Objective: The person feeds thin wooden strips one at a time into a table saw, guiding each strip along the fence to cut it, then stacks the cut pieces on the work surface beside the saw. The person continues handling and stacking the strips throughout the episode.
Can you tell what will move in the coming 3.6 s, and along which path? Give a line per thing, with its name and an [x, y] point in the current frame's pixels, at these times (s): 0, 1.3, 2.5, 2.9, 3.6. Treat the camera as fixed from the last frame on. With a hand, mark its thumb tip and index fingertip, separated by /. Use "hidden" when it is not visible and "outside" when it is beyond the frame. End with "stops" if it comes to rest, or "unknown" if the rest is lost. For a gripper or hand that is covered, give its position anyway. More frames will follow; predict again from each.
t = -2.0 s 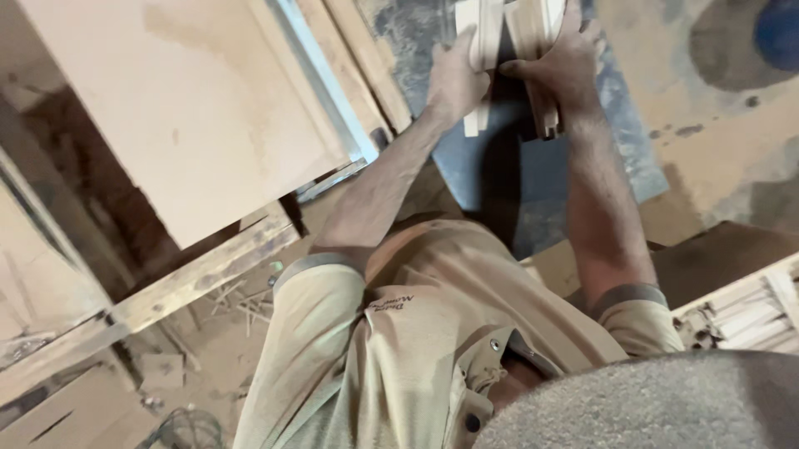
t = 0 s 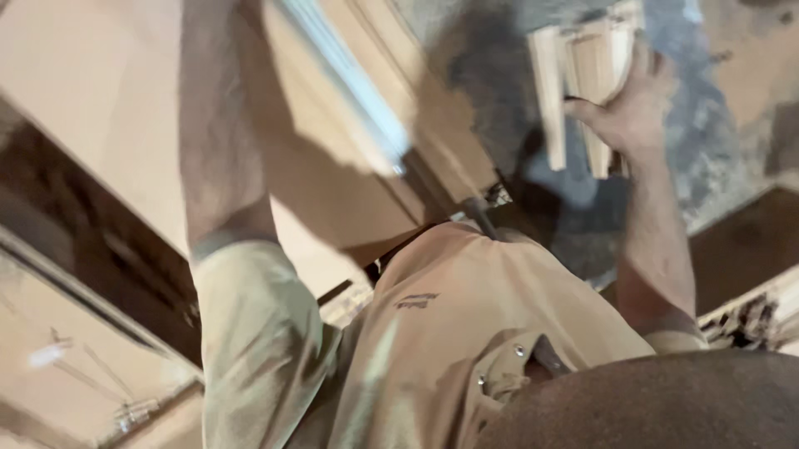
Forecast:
bundle of thin wooden strips: [592, 85] [601, 54] [614, 80] [594, 86] [622, 62]
thin wooden strip: hidden hidden hidden [564, 92] [560, 63]
left hand: outside [402, 136]/[388, 121] unknown
right hand: [569, 115]/[644, 38] [582, 81]/outside [602, 118]/[656, 50] [581, 102]/[640, 32] [589, 93]/[655, 5]

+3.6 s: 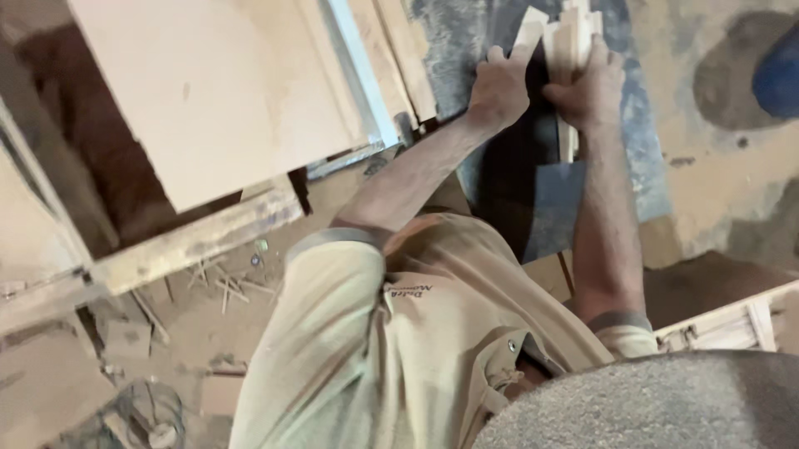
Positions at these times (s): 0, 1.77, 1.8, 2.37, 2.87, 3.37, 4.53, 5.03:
bundle of thin wooden strips: [571, 62] [584, 85] [583, 85] [582, 103] [545, 100] [550, 86] [566, 82] [562, 105]
left hand: [516, 78]/[520, 44] [379, 80]/[365, 51] unknown
right hand: [540, 87]/[601, 14] [569, 120]/[611, 61] [569, 122]/[611, 63] [562, 140]/[608, 89] [511, 126]/[587, 69] [529, 91]/[581, 35] [546, 120]/[594, 63] [542, 148]/[589, 98]

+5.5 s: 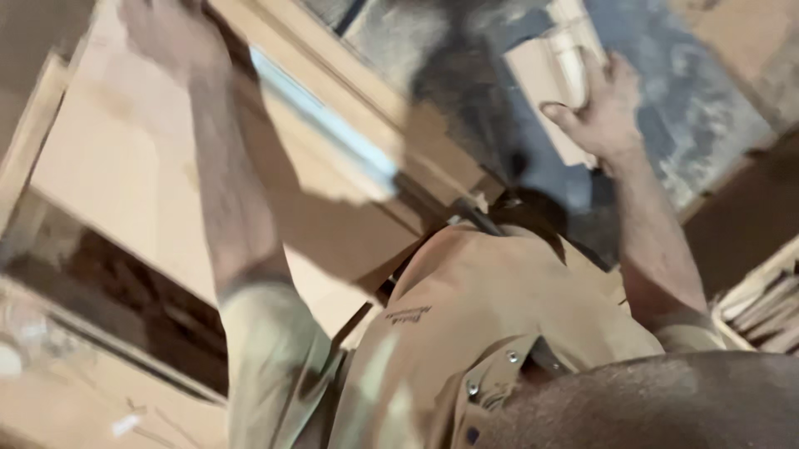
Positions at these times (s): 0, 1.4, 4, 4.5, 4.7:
bundle of thin wooden strips: [562, 81] [506, 65] [567, 66] [561, 45] [558, 51]
thin wooden strip: hidden hidden [521, 79] [493, 58] [407, 119]
left hand: outside [474, 130]/[470, 102] [500, 78]/[483, 43] [500, 101]/[490, 59] [434, 146]/[402, 123]
right hand: [550, 113]/[589, 55] [509, 110]/[525, 71] [558, 98]/[582, 35] [552, 99]/[571, 29] [551, 96]/[569, 31]

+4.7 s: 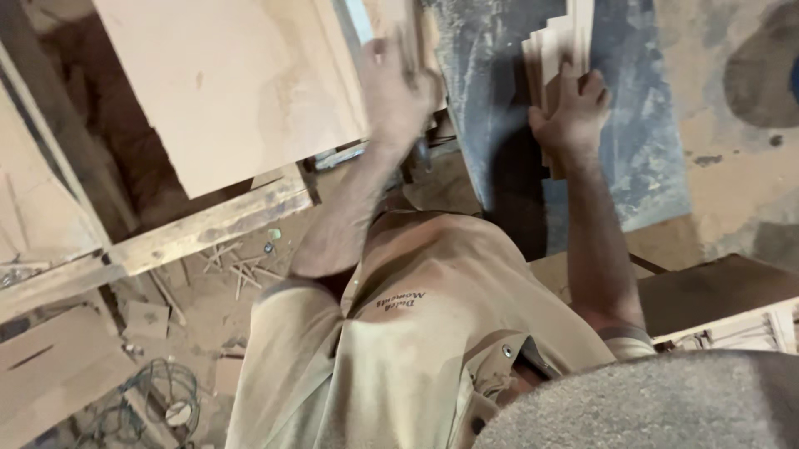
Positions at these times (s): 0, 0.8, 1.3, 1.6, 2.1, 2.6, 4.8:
bundle of thin wooden strips: [556, 69] [574, 83] [576, 110] [566, 109] [559, 97] [573, 80] [559, 102]
thin wooden strip: hidden hidden hidden hidden [532, 107] [525, 77] hidden
left hand: [416, 77]/[399, 36] [388, 70]/[374, 31] unknown
right hand: [533, 108]/[571, 55] [554, 135]/[588, 90] [552, 161]/[585, 125] [540, 152]/[578, 122] [554, 116]/[593, 79] [564, 109]/[595, 57] [549, 120]/[594, 88]

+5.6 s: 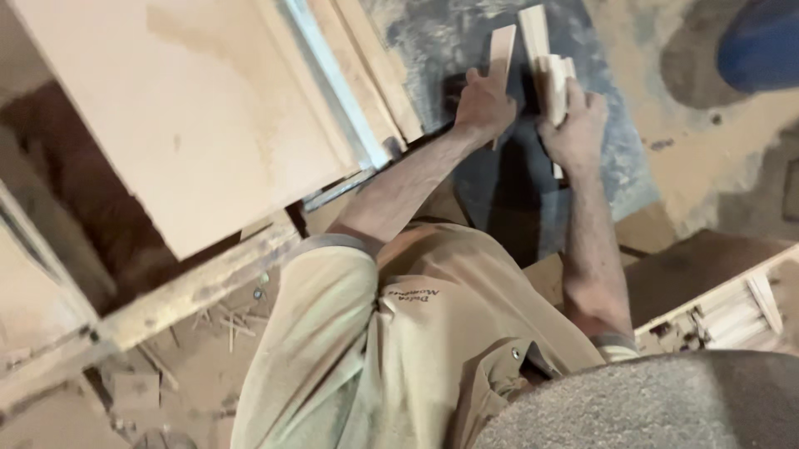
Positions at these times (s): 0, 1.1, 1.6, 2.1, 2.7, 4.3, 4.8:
bundle of thin wooden strips: [553, 90] [510, 102] [512, 119] [499, 114] [515, 113] [518, 105] [507, 107]
thin wooden strip: hidden hidden hidden [467, 81] [466, 57] hidden hidden
right hand: [542, 113]/[567, 72] [510, 138]/[521, 95] [507, 156]/[527, 116] [491, 139]/[514, 104] [503, 138]/[530, 97] [508, 146]/[528, 109] [493, 149]/[536, 93]

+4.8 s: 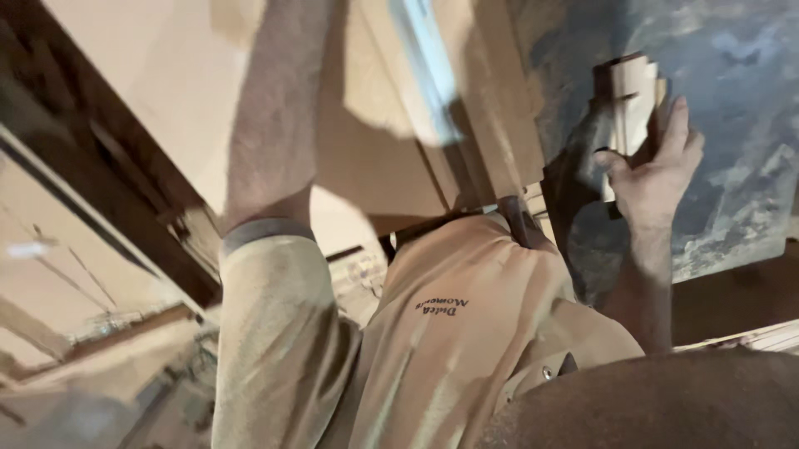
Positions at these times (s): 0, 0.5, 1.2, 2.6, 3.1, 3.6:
bundle of thin wooden strips: [632, 115] [613, 116] [651, 102] [665, 114] [658, 128] [635, 136]
right hand: [597, 159]/[677, 110] [608, 145]/[648, 132] [625, 132]/[667, 104] [640, 153]/[697, 117] [634, 161]/[676, 133] [603, 161]/[639, 131]

